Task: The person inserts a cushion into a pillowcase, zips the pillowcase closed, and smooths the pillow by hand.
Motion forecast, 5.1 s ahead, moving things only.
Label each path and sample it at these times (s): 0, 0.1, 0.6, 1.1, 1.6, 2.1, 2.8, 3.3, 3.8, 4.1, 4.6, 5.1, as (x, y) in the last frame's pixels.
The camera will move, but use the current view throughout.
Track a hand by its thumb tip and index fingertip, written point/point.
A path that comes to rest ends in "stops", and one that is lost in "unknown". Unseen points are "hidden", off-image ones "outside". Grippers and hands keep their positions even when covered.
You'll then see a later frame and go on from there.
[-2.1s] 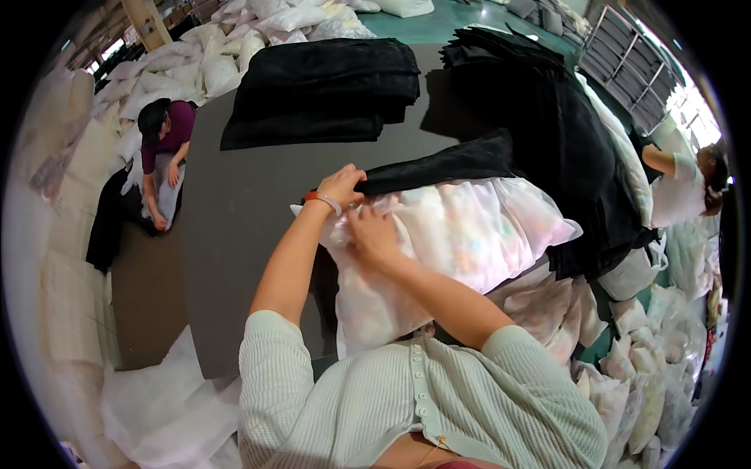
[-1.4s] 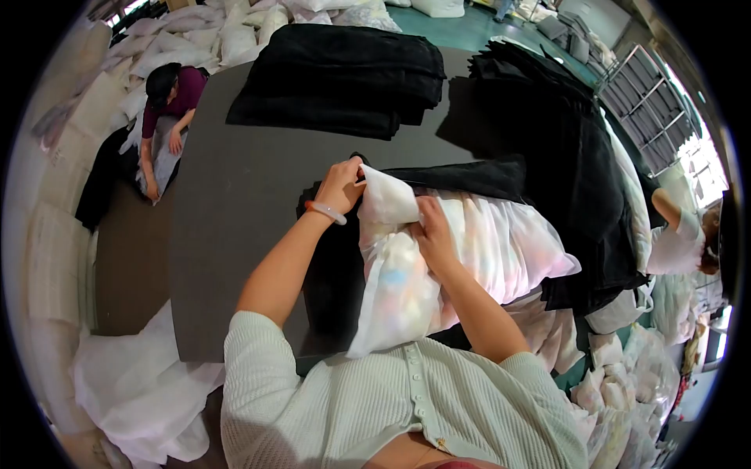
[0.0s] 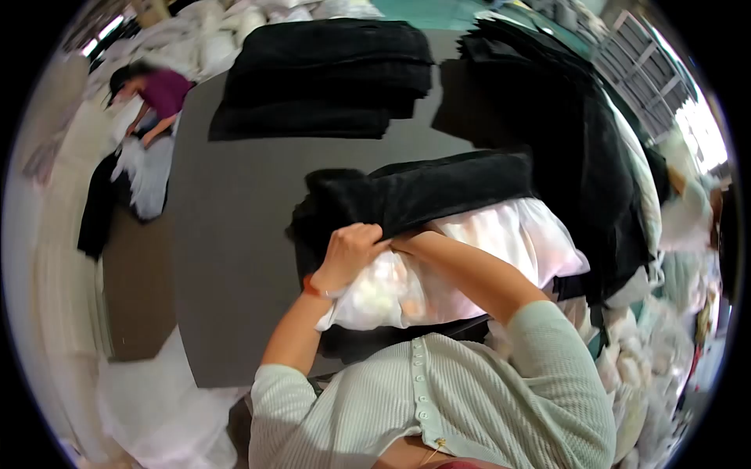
white cushion insert with pastel filling: (452, 279) (470, 243) (504, 269) (540, 260) (542, 231) (528, 227) (453, 241) (450, 258) (542, 236) (424, 242) (416, 222) (422, 225)
black velvet zippered pillowcase: (411, 197) (426, 197) (470, 195) (568, 203) (499, 265) (484, 269) (533, 266) (538, 265) (529, 275) (484, 171) (419, 284) (406, 291)
left hand: (390, 241)/(371, 239) (402, 243)/(385, 242) (393, 245)/(390, 238) (560, 268)/(591, 232) (545, 200)/(564, 186) (533, 189)/(555, 187) (497, 227)/(492, 228) (504, 251)/(499, 253) (537, 225)/(538, 207) (315, 309)/(320, 313) (382, 258)/(386, 244) (381, 283)/(362, 272)
right hand: (369, 235)/(366, 225) (370, 232)/(366, 221) (558, 231)/(562, 214) (576, 240)/(561, 232) (507, 229)/(505, 223) (497, 230)/(495, 228) (532, 244)/(533, 240) (533, 246)/(536, 240) (536, 258)/(539, 247) (476, 302)/(479, 271) (403, 211)/(362, 180) (433, 218)/(392, 218)

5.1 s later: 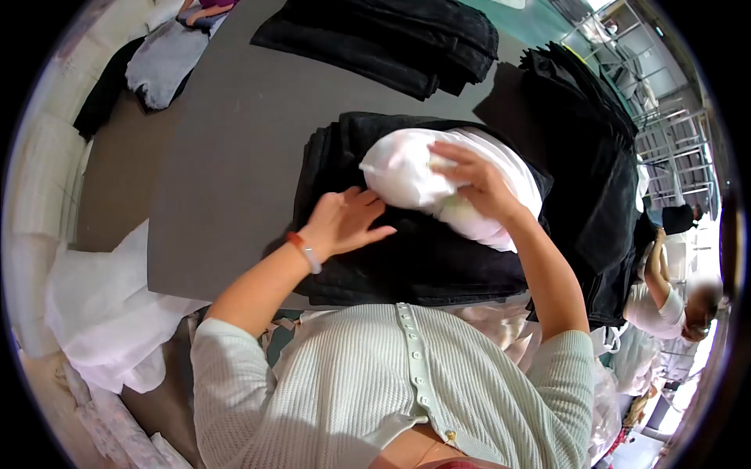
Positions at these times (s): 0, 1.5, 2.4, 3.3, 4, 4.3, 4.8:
white cushion insert with pastel filling: (452, 188) (463, 210) (389, 226) (411, 238) (355, 201) (356, 201) (374, 213)
black velvet zippered pillowcase: (417, 244) (437, 259) (454, 226) (396, 270) (381, 222) (386, 216) (400, 211)
left hand: (388, 230)/(373, 212) (473, 295)/(464, 280) (474, 287)/(457, 268) (393, 255)/(373, 244) (311, 198)/(307, 191) (323, 190)/(315, 192) (344, 198)/(336, 210)
right hand: (462, 186)/(428, 169) (469, 263)/(447, 233) (423, 294)/(406, 282) (394, 195)/(402, 188) (379, 236)/(399, 217) (383, 230)/(403, 222) (387, 230)/(380, 202)

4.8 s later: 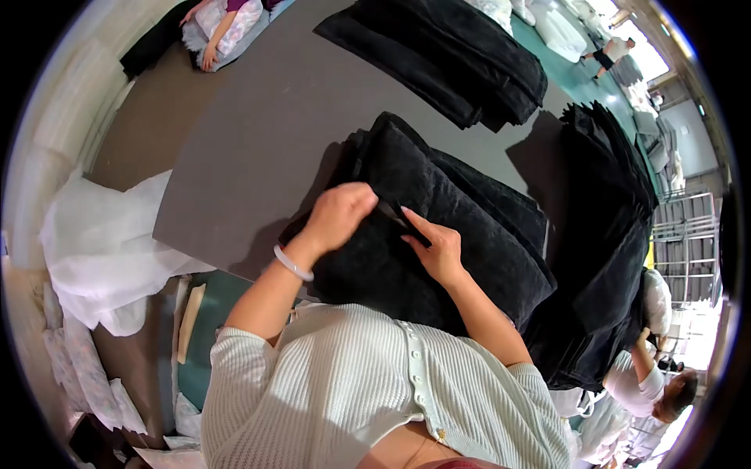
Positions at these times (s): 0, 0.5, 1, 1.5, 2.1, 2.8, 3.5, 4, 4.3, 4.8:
white cushion insert with pastel filling: (396, 220) (413, 237) (440, 254) (499, 300) (465, 269) (480, 276) (477, 283) (468, 277) (463, 273) (454, 267)
black velvet zippered pillowcase: (422, 223) (445, 240) (459, 245) (459, 255) (472, 255) (475, 243) (457, 263) stops
left hand: (373, 198)/(362, 207) (403, 236)/(395, 236) (411, 226)/(402, 232) (414, 232)/(406, 236) (436, 232)/(421, 238) (448, 274)/(456, 262) (451, 267)/(453, 263) (456, 262)/(456, 257) (458, 265)/(454, 260) (427, 252)/(421, 239)
right hand: (404, 239)/(404, 211) (420, 239)/(426, 225) (458, 265)/(456, 259) (436, 273)/(443, 270) (477, 277)/(479, 268) (494, 255)/(496, 245) (486, 265)/(492, 256) (475, 273)/(478, 266) (465, 283)/(474, 277) (463, 289)/(474, 280)

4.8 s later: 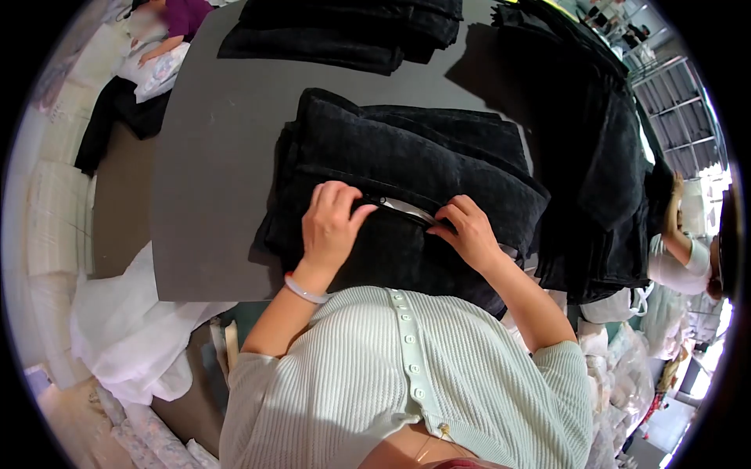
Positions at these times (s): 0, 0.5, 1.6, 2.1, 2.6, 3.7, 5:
white cushion insert with pastel filling: (408, 210) (411, 210) (470, 223) hidden hidden hidden hidden
black velvet zippered pillowcase: (411, 202) (411, 200) (462, 210) (458, 206) (478, 212) (501, 229) (507, 245)
left hand: (371, 207)/(356, 197) (379, 196)/(372, 193) (434, 200)/(440, 204) (436, 199)/(445, 200) (487, 210)/(495, 211) (524, 244)/(530, 247) (533, 247)/(540, 246)
right hand: (433, 230)/(440, 216) (435, 232)/(442, 220) (474, 256)/(487, 245) (481, 226)/(489, 223) (505, 241)/(515, 238) (523, 260)/(535, 258) (518, 246)/(534, 236)

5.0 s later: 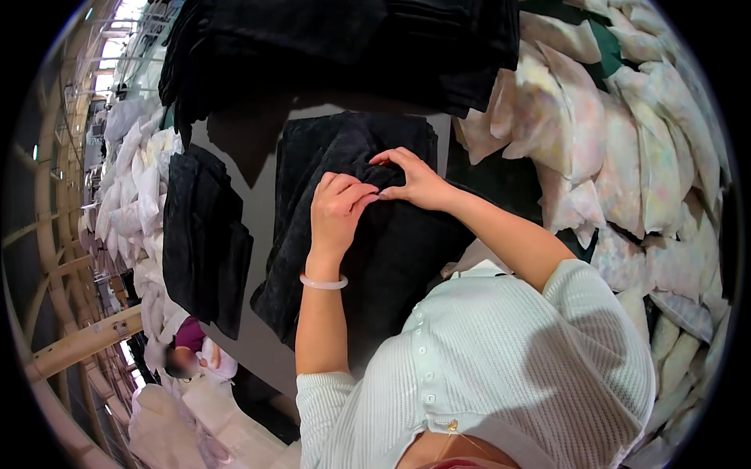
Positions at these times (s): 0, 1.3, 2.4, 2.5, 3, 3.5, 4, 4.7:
black velvet zippered pillowcase: (364, 234) (326, 254) (316, 289) (315, 290) (326, 282) (322, 284) (328, 298) (305, 323)
left hand: (372, 196)/(370, 188) (368, 205)/(342, 187) (353, 243)/(348, 248) (352, 242)/(348, 247) (347, 235)/(342, 237) (359, 238)/(356, 238) (314, 296)/(301, 298) (288, 368)/(285, 371)
right hand: (382, 197)/(376, 164) (383, 190)/(380, 170) (380, 212)/(374, 194) (381, 207)/(375, 189) (394, 202)/(392, 168) (396, 195)/(386, 167) (400, 182)/(379, 157) (379, 231)/(319, 211)

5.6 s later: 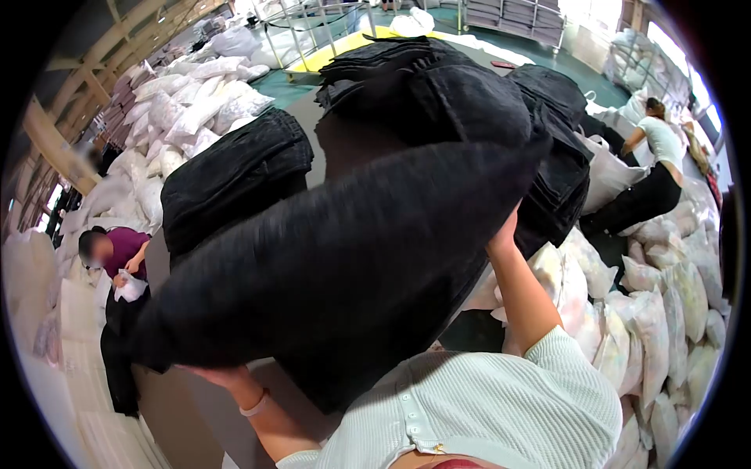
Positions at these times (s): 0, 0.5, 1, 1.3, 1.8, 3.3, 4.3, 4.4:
black velvet zippered pillowcase: (340, 258) (333, 298) (356, 278) (361, 271) (358, 289) (376, 291) (532, 43) (564, 49)
left hand: (178, 363)/(180, 326) (148, 350)/(133, 311) (302, 304)/(286, 288) (264, 283)/(247, 260) (269, 309)/(266, 296) (287, 377)/(287, 372) (463, 116)/(420, 109) (499, 89)/(461, 83)
right hand: (514, 183)/(482, 169) (431, 125)/(421, 95) (375, 264)/(370, 236) (355, 232)/(346, 193) (405, 231)/(407, 209) (459, 260)/(465, 253) (573, 128)/(515, 116) (590, 95)/(560, 82)

